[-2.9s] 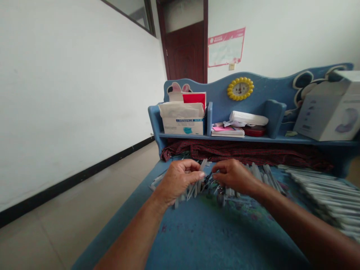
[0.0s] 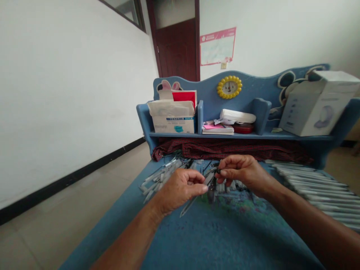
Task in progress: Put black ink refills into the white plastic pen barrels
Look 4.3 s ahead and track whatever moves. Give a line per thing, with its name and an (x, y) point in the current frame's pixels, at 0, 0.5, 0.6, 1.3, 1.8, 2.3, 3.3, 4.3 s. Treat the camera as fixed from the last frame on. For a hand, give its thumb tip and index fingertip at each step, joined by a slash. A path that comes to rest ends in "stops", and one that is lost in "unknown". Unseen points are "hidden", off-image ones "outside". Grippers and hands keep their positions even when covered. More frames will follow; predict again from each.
translucent white pen barrel: (198, 194) (199, 199) (199, 200) (199, 202) (201, 201) (202, 198) (201, 198) (202, 203)
black pen tip: (217, 171) (219, 176) (218, 177) (219, 182) (220, 185) hidden hidden hidden
left hand: (207, 189)/(207, 189) (212, 194)/(212, 195) (212, 195)/(212, 196) (212, 199)/(212, 198) (212, 199)/(211, 201) (211, 199)/(210, 200) (212, 199)/(210, 200) (215, 204)/(211, 200)
right hand: (221, 174)/(220, 171) (220, 180)/(219, 177) (220, 180)/(219, 178) (222, 190)/(218, 182) (220, 190)/(219, 190) (220, 185)/(222, 191) (216, 182)/(225, 194) (213, 183)/(227, 195)

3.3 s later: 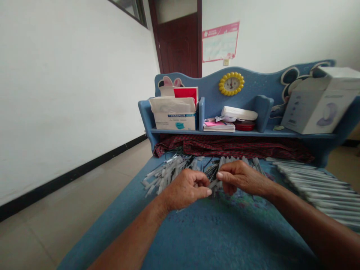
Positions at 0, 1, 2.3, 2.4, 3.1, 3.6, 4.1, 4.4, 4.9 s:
translucent white pen barrel: (201, 193) (201, 198) (202, 208) (203, 207) (206, 210) (234, 224) (238, 229) (243, 229) (246, 213)
black pen tip: hidden hidden hidden hidden hidden (254, 199) (258, 201) (259, 201) (266, 190)
left hand: (212, 194)/(210, 194) (215, 198)/(211, 195) (219, 199)/(215, 197) (219, 198)/(215, 196) (222, 201)/(218, 198) (194, 170)/(194, 174) unknown
right hand: (216, 177)/(225, 189) (213, 178)/(227, 190) (213, 176)/(225, 192) (213, 173)/(223, 192) (219, 189)/(223, 199) (249, 204)/(248, 211) (253, 208)/(251, 216) (255, 207)/(254, 216) (262, 195)/(261, 205)

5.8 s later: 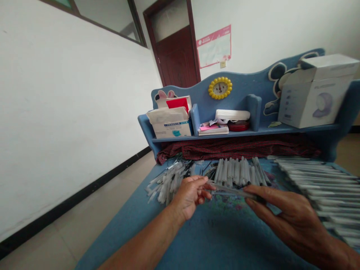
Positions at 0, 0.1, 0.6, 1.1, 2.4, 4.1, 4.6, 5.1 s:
translucent white pen barrel: (232, 191) (231, 191) (231, 190) (230, 190) (228, 202) hidden outside hidden
black pen tip: (260, 200) (260, 198) (260, 195) (260, 193) (256, 216) hidden hidden hidden
small white pen end cap: (209, 182) (209, 182) (207, 184) (209, 186) (209, 194) hidden hidden hidden
left hand: (208, 178)/(207, 182) (208, 178)/(206, 182) (205, 180)/(204, 183) (209, 183)/(209, 186) (211, 190)/(208, 193) (201, 181)/(201, 185) (191, 179)/(194, 182) (201, 179)/(200, 181)
right hand: (251, 204)/(244, 196) (251, 202)/(245, 193) (249, 200)/(244, 194) (250, 197)/(245, 194) (242, 213)/(244, 221) unknown

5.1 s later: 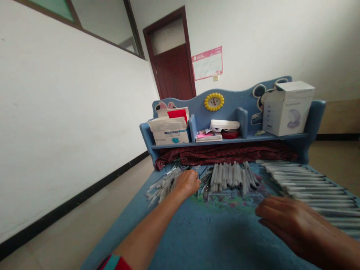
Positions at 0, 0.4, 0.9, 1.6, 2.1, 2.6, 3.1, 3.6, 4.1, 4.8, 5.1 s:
thin ink refill: hidden hidden hidden (191, 193) (189, 189) (190, 191) (185, 187) (184, 186) (204, 168) hidden hidden
translucent white pen barrel: hidden hidden hidden hidden hidden hidden hidden hidden (214, 177) (221, 175) (212, 188)
left hand: (199, 182)/(198, 184) (199, 179)/(198, 181) (196, 181)/(198, 180) (196, 181)/(199, 184) (198, 182)/(201, 184) (200, 184)/(202, 186) (201, 184)/(202, 183) (201, 184)/(200, 181) (205, 167)/(206, 176) (221, 185)/(221, 185) (217, 185)/(217, 187)

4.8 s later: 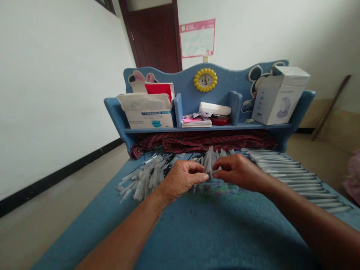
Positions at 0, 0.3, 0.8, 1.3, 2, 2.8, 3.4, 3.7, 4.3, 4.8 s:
translucent white pen barrel: (210, 167) (199, 182) (198, 182) (203, 181) (207, 178) (210, 180) (209, 187) (208, 188) (209, 188) (208, 185)
black pen tip: hidden hidden hidden (224, 159) (221, 160) (223, 168) (223, 178) (222, 180) (221, 181) hidden
left hand: (209, 178)/(210, 178) (205, 178)/(205, 180) (203, 183)/(206, 184) (204, 188)/(205, 190) (205, 191)/(206, 192) (202, 194)/(203, 197) (199, 198)/(201, 200) (198, 198)/(201, 200) (200, 201)/(200, 201) (196, 198)/(195, 199)
right hand: (215, 175)/(215, 176) (234, 177)/(231, 180) (228, 178)/(226, 181) (226, 160)/(225, 159) (223, 161)/(222, 160) (223, 170)/(223, 169) (222, 176)/(234, 188) (221, 179)/(226, 184) stops

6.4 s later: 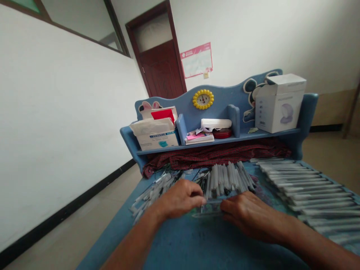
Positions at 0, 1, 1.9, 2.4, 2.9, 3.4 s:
translucent white pen barrel: (209, 214) (209, 222) (202, 209) (204, 202) (206, 203) (208, 205)
small white pen end cap: hidden hidden (188, 185) (192, 189) (194, 196) (196, 198)
left hand: (203, 201)/(203, 204) (206, 175)/(204, 172) (188, 182)/(188, 179) (190, 186)/(188, 186) (194, 194)/(196, 194) (197, 198)/(196, 198)
right hand: (228, 216)/(231, 220) (232, 221)/(227, 227) (216, 222)/(219, 230) (216, 218)/(221, 227) (220, 214)/(225, 221) (220, 214)/(225, 222)

